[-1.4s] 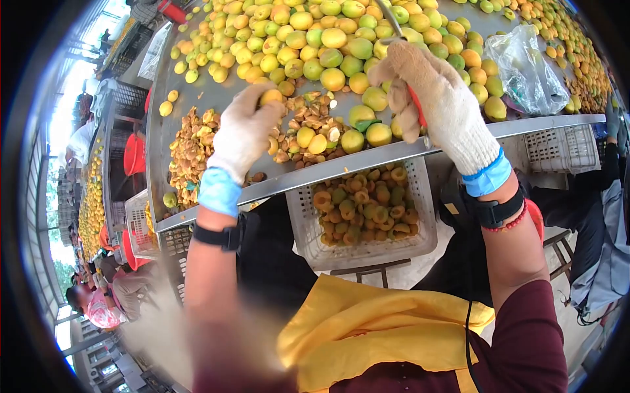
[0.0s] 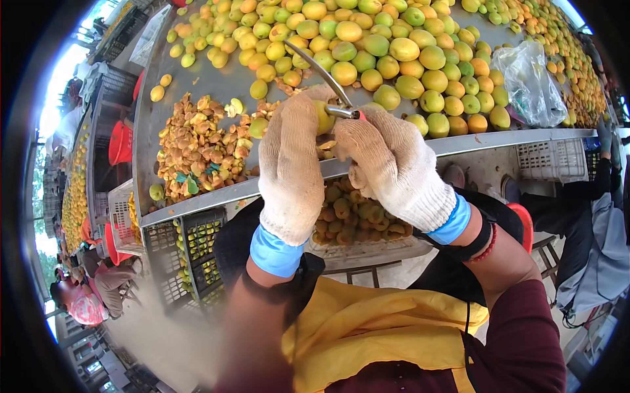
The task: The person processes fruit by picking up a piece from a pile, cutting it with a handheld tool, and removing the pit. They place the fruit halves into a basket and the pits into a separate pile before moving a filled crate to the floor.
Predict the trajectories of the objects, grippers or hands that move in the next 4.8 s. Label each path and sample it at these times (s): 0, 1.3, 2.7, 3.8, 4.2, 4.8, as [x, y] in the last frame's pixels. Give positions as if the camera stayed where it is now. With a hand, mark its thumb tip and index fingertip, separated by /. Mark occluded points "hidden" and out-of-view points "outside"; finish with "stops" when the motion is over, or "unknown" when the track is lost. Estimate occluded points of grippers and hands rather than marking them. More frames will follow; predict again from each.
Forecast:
curved knife with red handle: [348, 108] [338, 147] [325, 135] [367, 90] [347, 88] [337, 93]
yellow plum: [321, 117] [288, 119] [305, 117] [325, 131] [332, 137] [327, 140]
left hand: [314, 108]/[328, 99] [233, 109]/[326, 85] [289, 101]/[321, 100] [331, 141]/[335, 111] [323, 141]/[334, 106] [304, 120]/[333, 124]
right hand: [341, 124]/[342, 149] [332, 166]/[335, 179] [314, 153]/[326, 163] [348, 141]/[349, 124] [337, 120]/[340, 131] [332, 116]/[329, 132]

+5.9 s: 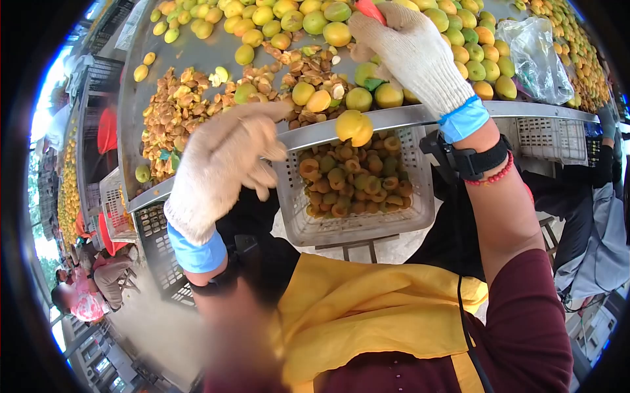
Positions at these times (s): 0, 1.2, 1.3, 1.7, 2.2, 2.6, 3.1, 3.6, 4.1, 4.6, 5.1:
curved knife with red handle: [364, 6] [368, 28] [350, 34] [316, 53] [316, 61] [296, 53] [294, 74] [288, 77] [280, 34] outside [317, 26]
green plum: [246, 93] [228, 70] [228, 70] [274, 64] [276, 70] [276, 72] [234, 48] [244, 56] outside hidden outside
left hand: [267, 128]/[281, 118] [219, 61]/[243, 51] [194, 58]/[254, 41] [237, 48]/[302, 39] [225, 50]/[299, 40] [269, 67]/[278, 61] [181, 46]/[275, 12] [191, 51]/[283, 27] outside unknown
right hand: [357, 17]/[361, 37] [372, 39]/[353, 73] [359, 43]/[352, 98] [328, 65]/[314, 128] [319, 72]/[306, 121] [303, 66]/[328, 143] [302, 79]/[300, 127] [292, 82]/[313, 157] [294, 37]/[289, 110] outside [324, 49]/[318, 55]

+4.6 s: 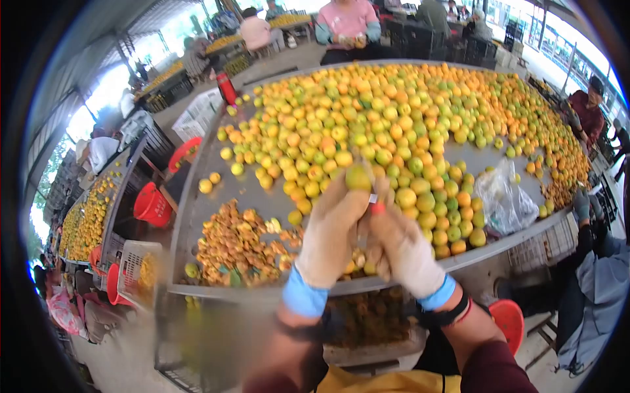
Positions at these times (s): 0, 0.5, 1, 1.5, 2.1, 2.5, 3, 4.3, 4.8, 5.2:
curved knife with red handle: [373, 199] [357, 240] [347, 252] [353, 261] [366, 226] [366, 230] [364, 234] [421, 198] [419, 212] [383, 246]
green plum: [358, 179] [342, 216] [328, 230] [348, 241] [359, 258] [356, 260] [350, 255] hidden hidden hidden
yellow-green plum with orange blush: [361, 217] [361, 217] [361, 217] [361, 217] [361, 217] [361, 217] [361, 217] [363, 216] [354, 208] [351, 256]
left hand: [351, 185]/[364, 169] [345, 220]/[346, 204] [322, 226]/[336, 217] [344, 238]/[356, 219] [364, 262]/[364, 238] [360, 266]/[363, 246] [357, 259]/[357, 254] [370, 221]/[354, 210] [365, 219]/[360, 211] [353, 269]/[360, 231]
right hand: [379, 213]/[363, 226] [360, 256]/[355, 252] [347, 266]/[350, 257] [361, 273]/[352, 301] [364, 249]/[364, 251] [367, 249]/[364, 258] [367, 247]/[358, 256] [422, 204]/[407, 221] [426, 219]/[408, 245] [389, 253]/[380, 283]

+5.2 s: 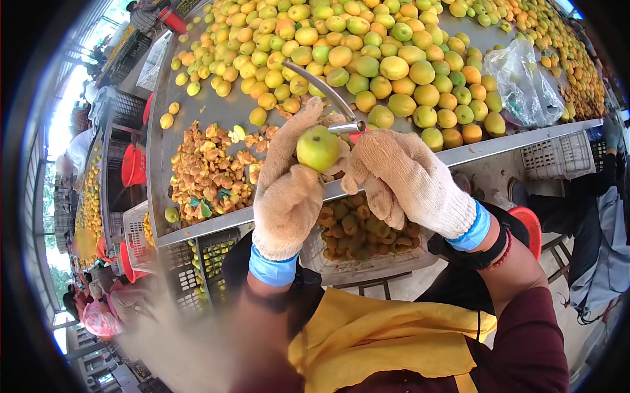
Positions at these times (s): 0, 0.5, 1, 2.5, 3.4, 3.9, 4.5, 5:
curved knife with red handle: [354, 123] [338, 146] [318, 144] [314, 167] [311, 160] [313, 160] [332, 155] [349, 102]
yellow-green plum with orange blush: [318, 148] [305, 158] [267, 156] [261, 139] [267, 134] [279, 133] [285, 132] [350, 161]
left hand: [305, 168]/[319, 108] [290, 170]/[311, 116] [274, 171]/[271, 113] [237, 146]/[274, 104] [244, 126]/[287, 109] [250, 131]/[308, 111] [267, 121]/[295, 115] [371, 174]/[349, 137]
right hand: [365, 133]/[360, 186] [343, 155]/[345, 197] [320, 158]/[320, 208] [314, 182]/[310, 207] [306, 177]/[321, 211] [305, 180]/[323, 198] [332, 174]/[332, 187] [343, 136]/[343, 140]

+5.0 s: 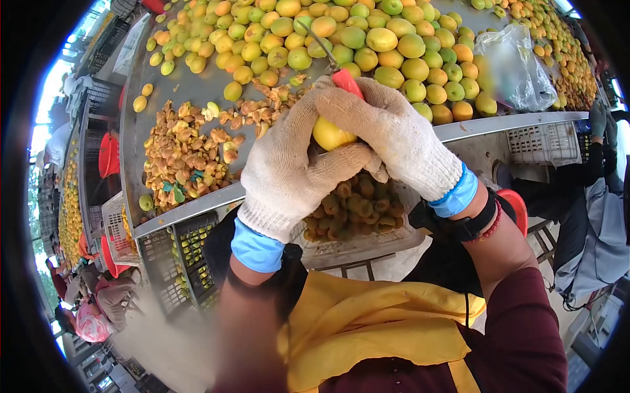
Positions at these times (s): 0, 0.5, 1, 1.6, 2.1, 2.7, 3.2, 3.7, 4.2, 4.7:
curved knife with red handle: [335, 67] [330, 98] [346, 104] [352, 65] [465, 24] [408, 37] [382, 45] [339, 80] [409, 18] [382, 39]
yellow-green plum with orange blush: [335, 132] hidden hidden [294, 130] [323, 136] [333, 142] [331, 153] [301, 113] [270, 108] hidden
small yellow plum: [233, 91] [233, 91] [233, 91] [233, 91] [233, 91] [233, 91] [233, 91] [233, 91] [233, 91] [244, 98]
left hand: [358, 148]/[332, 107] [332, 156]/[327, 121] [326, 144]/[319, 110] [295, 149]/[310, 98] [325, 148]/[341, 112] [346, 145]/[358, 130] [323, 123]/[354, 131] [294, 98]/[313, 97] [258, 104]/[267, 94] [242, 83]/[226, 81]
right hand: [327, 103]/[326, 110] [315, 112]/[313, 121] [334, 118]/[305, 117] [348, 93]/[326, 105] [417, 21]/[375, 36] [333, 77]/[311, 48] [337, 73]/[323, 41] [375, 6]/[357, 26] [392, 20]/[362, 36] [378, 47]/[360, 75]

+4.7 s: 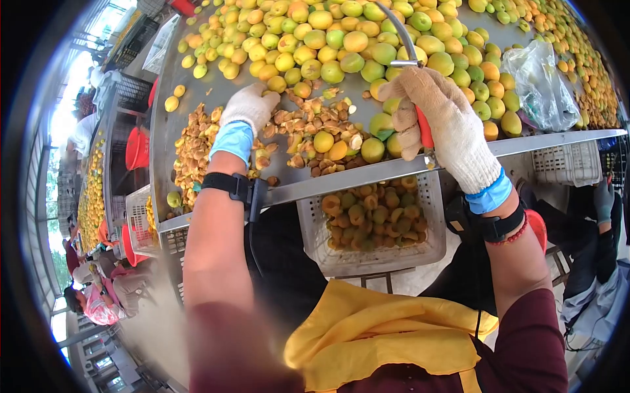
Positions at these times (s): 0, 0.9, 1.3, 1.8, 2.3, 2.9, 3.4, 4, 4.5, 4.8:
curved knife with red handle: [413, 63] [367, 155] [315, 127] [336, 151] [351, 146] [340, 161] [339, 158] [351, 156] [367, 111] [368, 112]
small yellow plum: [278, 109] [343, 160] [302, 145] [278, 128] [297, 124] [302, 131] [308, 134] [330, 134] [340, 143] [346, 150]
left hand: [276, 93]/[260, 90] [306, 113]/[359, 132] [268, 117]/[311, 125] [240, 124]/[291, 92] [282, 130]/[309, 86] [298, 124]/[310, 101] [272, 116]/[328, 109] [296, 123]/[341, 105] [347, 153]/[347, 122] [356, 153]/[355, 128]
right hand: [410, 72]/[392, 96] [355, 185]/[351, 144] [317, 147]/[321, 193] [332, 162]/[330, 194] [340, 166]/[327, 174] [329, 187]/[337, 183] [333, 179]/[344, 149] [340, 177]/[336, 195] [348, 156]/[357, 150] [355, 133]/[362, 154]

